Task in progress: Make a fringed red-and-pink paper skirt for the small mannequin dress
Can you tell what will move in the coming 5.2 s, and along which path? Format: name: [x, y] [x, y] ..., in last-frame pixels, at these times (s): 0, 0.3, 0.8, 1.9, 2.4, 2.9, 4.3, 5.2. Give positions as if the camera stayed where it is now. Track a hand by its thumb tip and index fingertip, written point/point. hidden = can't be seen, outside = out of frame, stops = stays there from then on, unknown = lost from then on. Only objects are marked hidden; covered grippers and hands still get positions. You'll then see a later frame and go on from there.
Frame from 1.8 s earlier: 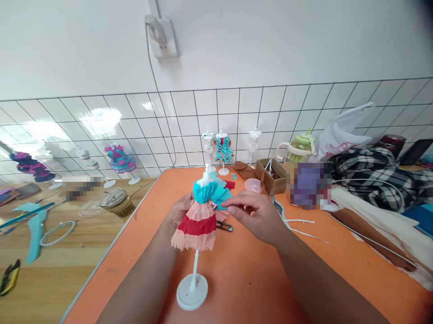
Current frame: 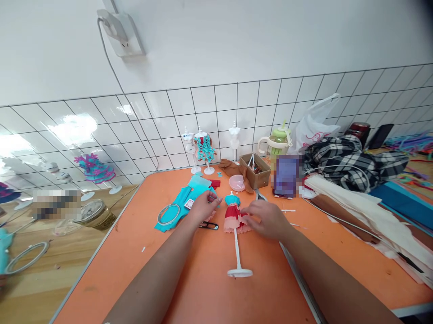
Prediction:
small white mannequin with turquoise, red and pink dress: [234, 224] [235, 221] [237, 210] stops
black thread snips: [209, 225] [211, 228] [194, 228] [193, 265] [203, 232] [216, 224] [217, 227] [219, 226]
pink crepe paper piece: [206, 217] [206, 217] [206, 217] [197, 219] [175, 221] [193, 241] [189, 233] [196, 229]
left hand: [223, 199]/[217, 201] [208, 234]/[213, 227] [175, 221]/[184, 217] [191, 224]/[193, 223] [173, 212]/[180, 214] [192, 223]/[198, 231] [167, 226]/[174, 210] [194, 234]/[201, 217]
right hand: [245, 220]/[242, 218] [235, 256]/[240, 261] [199, 260]/[195, 239] [185, 289]/[195, 260] [201, 236]/[197, 231] [200, 235]/[204, 230] [209, 230]/[208, 236] [203, 232]/[205, 222]

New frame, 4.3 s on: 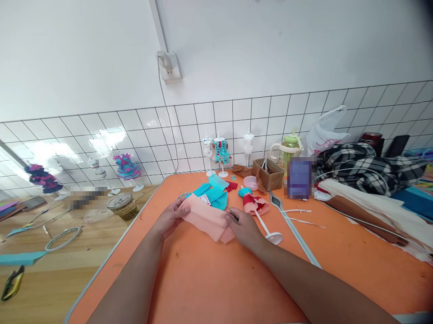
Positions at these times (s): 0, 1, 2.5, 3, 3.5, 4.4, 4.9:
black thread snips: [233, 216] [235, 215] [204, 222] [212, 251] [213, 243] [227, 219] [235, 208]
red crepe paper piece: [232, 186] [232, 186] [232, 186] [230, 185] [226, 190] [209, 210] [223, 220]
left hand: [190, 210]/[194, 199] [212, 221]/[218, 207] [196, 210]/[198, 211] [227, 182]/[231, 181] [229, 177]/[228, 175] [211, 204]/[215, 205] [219, 213]/[224, 221]
right hand: [227, 215]/[226, 222] [222, 216]/[223, 210] [202, 224]/[202, 210] [208, 253]/[204, 258] [210, 247]/[205, 253] [215, 217]/[218, 211] [221, 210]/[225, 211]

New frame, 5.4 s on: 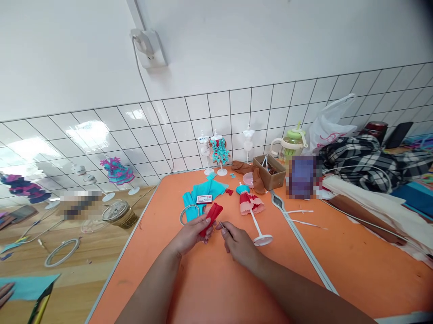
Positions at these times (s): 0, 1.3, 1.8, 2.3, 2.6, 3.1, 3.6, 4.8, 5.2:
black thread snips: [226, 229] [226, 229] [223, 227] [232, 227] [235, 226] [242, 224] [232, 219] [222, 227] [223, 227]
red crepe paper piece: [212, 217] [221, 217] [216, 217] [216, 224] [219, 227] [225, 231] [210, 214] [215, 215] [214, 216]
left hand: [211, 217]/[215, 224] [219, 221]/[216, 227] [214, 216]/[217, 224] [219, 223]/[217, 224] [222, 222]/[221, 224] [225, 232]/[219, 238] [213, 217]/[212, 219] [217, 219]/[215, 215] [217, 219]/[214, 215]
right hand: [223, 228]/[218, 232] [226, 226]/[224, 239] [226, 225]/[224, 239] [222, 226]/[223, 226] [223, 227]/[226, 230] [228, 222]/[232, 227] [230, 220]/[226, 225] [222, 227]/[217, 235] [225, 226]/[221, 236]

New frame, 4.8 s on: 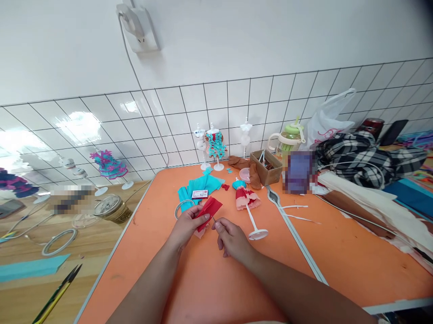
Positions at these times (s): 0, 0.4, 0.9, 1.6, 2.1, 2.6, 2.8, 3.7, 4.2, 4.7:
red crepe paper piece: [209, 211] [208, 212] [210, 211] [211, 212] [213, 213] [212, 214] [212, 214] [216, 218] stops
left hand: [211, 215]/[209, 211] [211, 215]/[209, 211] [212, 215]/[210, 211] [213, 218]/[211, 211] [214, 220]/[211, 212] [214, 220]/[211, 213] [214, 220]/[211, 212] [218, 224]/[214, 214] [213, 219]/[211, 220] [213, 220]/[210, 220]
right hand: [216, 223]/[211, 231] [219, 222]/[216, 232] [219, 222]/[218, 234] [219, 222]/[218, 233] [217, 222]/[218, 232] [217, 222]/[220, 233] [216, 222]/[221, 234] [217, 221]/[216, 231] [216, 222]/[211, 226] [217, 220]/[218, 233]

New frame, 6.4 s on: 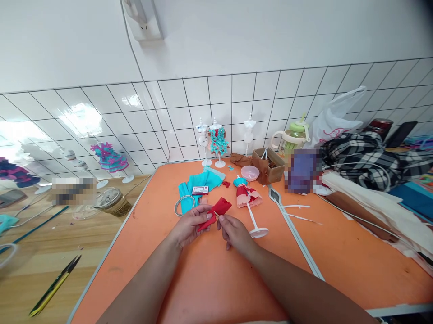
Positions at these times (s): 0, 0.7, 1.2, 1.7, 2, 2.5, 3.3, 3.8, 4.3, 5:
black thread snips: [219, 217] [218, 218] [219, 219] [214, 216] [202, 204] [195, 207] [191, 226] [206, 232] stops
red crepe paper piece: [215, 212] [217, 215] [218, 214] [207, 213] [202, 205] [202, 210] [228, 212] [220, 210] [212, 208] [211, 214]
thin white tape ring: [185, 205] [185, 205] [185, 205] [185, 205] [183, 201] [182, 202] [188, 197] stops
left hand: [213, 215]/[213, 208] [216, 218]/[215, 211] [216, 218]/[216, 212] [207, 207]/[200, 207] [194, 207]/[193, 200] [188, 213]/[188, 212] [190, 206]/[196, 202] [193, 202]/[196, 203] [207, 208]/[213, 211] [210, 228]/[212, 227]
right hand: [219, 215]/[219, 229] [218, 215]/[219, 227] [220, 213]/[221, 226] [209, 215]/[211, 214] [208, 200]/[208, 203] [203, 206]/[206, 208] [205, 218]/[206, 216] [222, 217]/[217, 209] [215, 207]/[205, 209] [222, 188]/[214, 191]

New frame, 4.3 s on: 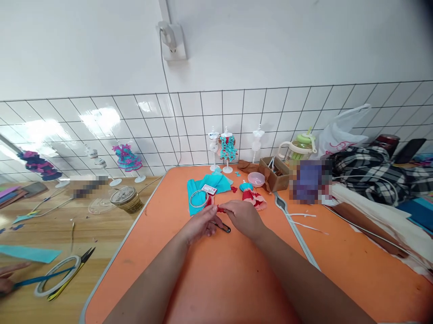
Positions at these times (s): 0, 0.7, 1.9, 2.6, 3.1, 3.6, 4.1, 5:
black thread snips: [223, 226] [223, 226] [212, 222] [222, 228] [221, 226] [222, 225] [226, 226] [227, 227]
red crepe paper piece: [222, 210] [223, 213] [194, 201] [204, 216] [210, 217] [210, 217] [209, 216] [210, 224]
left hand: [218, 208]/[223, 213] [222, 227]/[223, 227] [187, 198]/[190, 199] [208, 217]/[213, 205] [214, 218]/[215, 201] [214, 215]/[214, 196] [212, 213]/[211, 194] [218, 219]/[219, 224]
right hand: [225, 209]/[216, 210] [235, 190]/[227, 192] [214, 230]/[215, 227] [222, 216]/[219, 236] [221, 216]/[220, 233] [221, 216]/[219, 234] [222, 214]/[221, 232] [223, 214]/[224, 232]

